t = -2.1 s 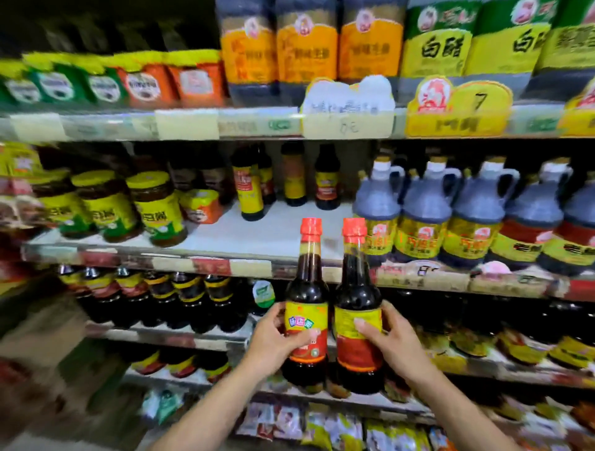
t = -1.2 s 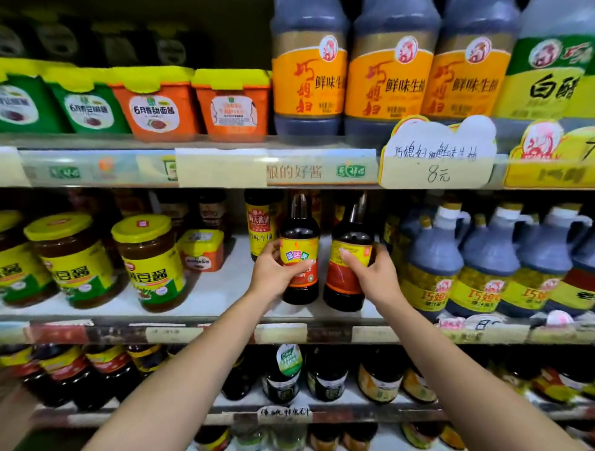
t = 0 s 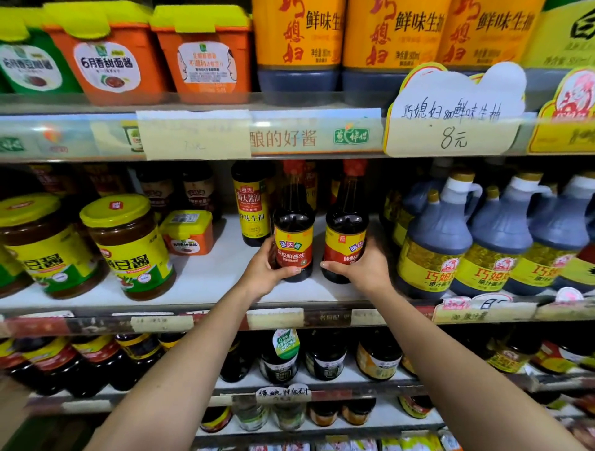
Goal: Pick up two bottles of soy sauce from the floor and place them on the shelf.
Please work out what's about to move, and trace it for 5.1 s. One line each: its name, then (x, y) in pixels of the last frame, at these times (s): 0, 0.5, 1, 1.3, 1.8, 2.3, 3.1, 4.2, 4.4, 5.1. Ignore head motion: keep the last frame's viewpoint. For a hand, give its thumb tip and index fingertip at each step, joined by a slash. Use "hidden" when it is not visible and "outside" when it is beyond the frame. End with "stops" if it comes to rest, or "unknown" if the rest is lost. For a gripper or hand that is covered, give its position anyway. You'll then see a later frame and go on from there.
red-capped soy sauce bottle: (294, 228) (294, 229) (300, 222) (307, 212) (309, 206) (310, 205) (310, 205) hidden hidden hidden
red-capped soy sauce bottle: (346, 228) (346, 227) (353, 223) (357, 215) (352, 209) (352, 208) (352, 208) hidden hidden hidden
left hand: (299, 271)/(284, 237) (299, 269)/(284, 234) (306, 259)/(289, 228) (313, 247)/(296, 225) (314, 238)/(297, 218) (314, 237)/(296, 215) (308, 241)/(295, 232) outside outside outside
right hand: (321, 264)/(349, 239) (324, 266)/(352, 239) (335, 258)/(364, 231) (340, 248)/(369, 225) (337, 239)/(361, 220) (336, 236)/(360, 219) (339, 237)/(369, 218) outside outside outside

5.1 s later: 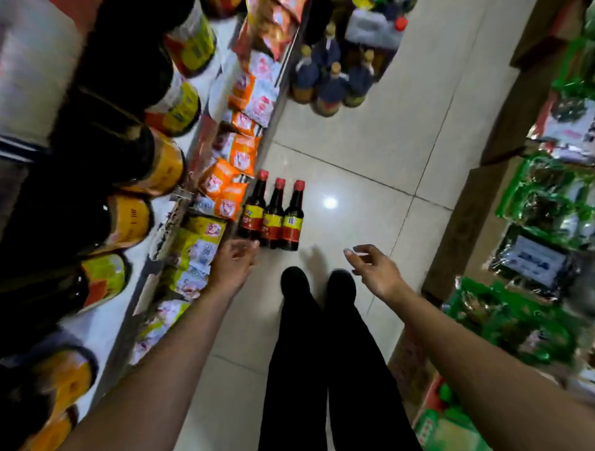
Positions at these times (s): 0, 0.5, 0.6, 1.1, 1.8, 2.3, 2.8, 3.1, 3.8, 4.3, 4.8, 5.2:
red-capped soy sauce bottle: (273, 217) (273, 217) (274, 215) (279, 217) (289, 216) outside hidden hidden hidden hidden hidden hidden
red-capped soy sauce bottle: (293, 219) (293, 219) (293, 217) (298, 219) (319, 215) (450, 4) hidden hidden hidden hidden hidden hidden
left hand: (254, 245)/(250, 248) (280, 215)/(268, 210) (280, 211)/(265, 205) (287, 217)/(272, 205) (301, 216)/(285, 195) (326, 7)/outside unknown
right hand: (343, 248)/(349, 250) (301, 218)/(305, 222) (295, 214)/(302, 219) (291, 211)/(301, 213) (317, 202)/(318, 205) outside unknown

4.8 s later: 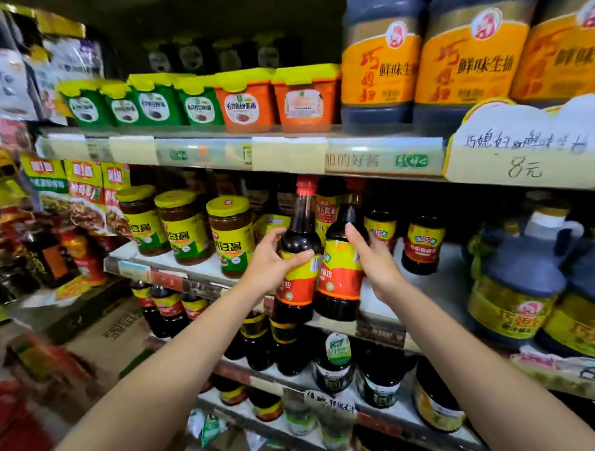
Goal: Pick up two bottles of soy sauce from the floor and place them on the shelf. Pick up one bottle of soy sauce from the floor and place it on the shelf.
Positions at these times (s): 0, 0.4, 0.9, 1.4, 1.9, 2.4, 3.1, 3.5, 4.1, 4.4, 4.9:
red-capped soy sauce bottle: (298, 259) (295, 230) (301, 234) (305, 236) (304, 235) (305, 236) (304, 235) (301, 235) hidden hidden hidden
red-capped soy sauce bottle: (342, 258) (344, 247) (353, 246) (358, 246) (361, 245) (363, 245) (361, 243) (356, 246) stops
left hand: (310, 253)/(289, 227) (313, 229)/(298, 203) (325, 241)/(301, 213) (317, 282)/(306, 245) (313, 285)/(305, 248) (314, 283)/(306, 248) (314, 284)/(304, 248) (315, 306)/(304, 283) outside outside outside
right hand: (343, 226)/(341, 226) (338, 230)/(353, 220) (346, 243)/(363, 221) (333, 283)/(364, 249) (340, 290)/(366, 252) (337, 290)/(362, 258) (341, 293)/(377, 261) (400, 342)/(418, 321) outside outside outside

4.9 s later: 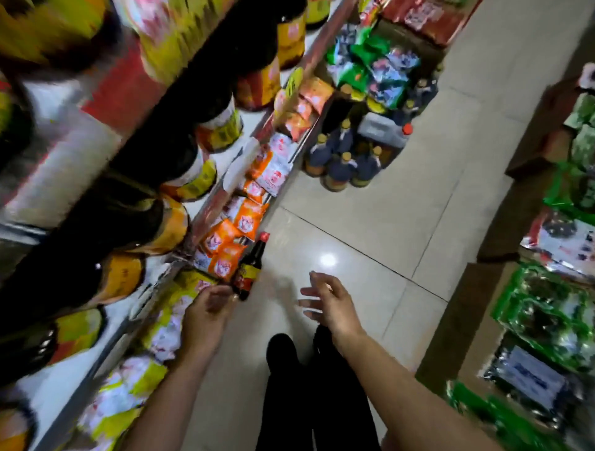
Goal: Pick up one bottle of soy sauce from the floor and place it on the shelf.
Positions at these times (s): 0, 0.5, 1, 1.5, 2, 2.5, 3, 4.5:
red-capped soy sauce bottle: (250, 268) (252, 263) (258, 271) (298, 270) (380, 174) hidden hidden hidden
left hand: (233, 304)/(231, 294) (248, 273)/(245, 267) (251, 273)/(250, 271) (291, 275)/(287, 268) (388, 195)/(368, 167) unknown
right hand: (308, 274)/(306, 278) (273, 268)/(272, 269) (255, 266)/(258, 270) (297, 264)/(295, 266) (414, 130)/(390, 146) unknown

